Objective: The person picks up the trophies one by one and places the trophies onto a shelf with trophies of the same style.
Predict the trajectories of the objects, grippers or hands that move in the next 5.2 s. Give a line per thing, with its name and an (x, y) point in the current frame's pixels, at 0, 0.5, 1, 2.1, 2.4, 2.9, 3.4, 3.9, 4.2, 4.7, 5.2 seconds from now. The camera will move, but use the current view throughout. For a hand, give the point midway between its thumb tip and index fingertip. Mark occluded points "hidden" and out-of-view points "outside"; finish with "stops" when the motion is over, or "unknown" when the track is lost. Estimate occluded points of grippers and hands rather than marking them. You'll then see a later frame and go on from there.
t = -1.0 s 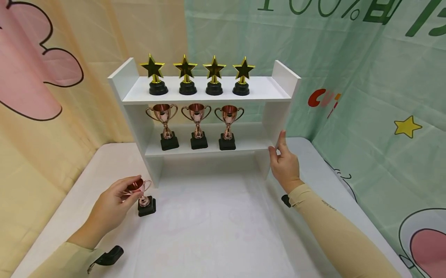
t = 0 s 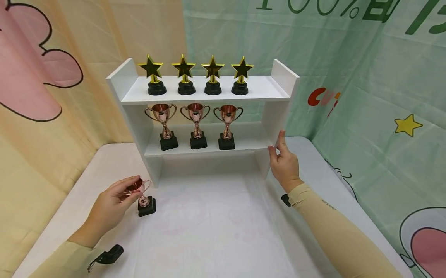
bronze cup trophy with black base: (143, 197) (143, 197) (149, 196) (197, 176) (210, 170) (229, 160) (244, 148) (253, 138) (254, 135) (257, 132) (258, 131)
left hand: (138, 186) (138, 187) (145, 185) (196, 163) (210, 156) (232, 145) (249, 133) (259, 121) (262, 118) (264, 116) (266, 114)

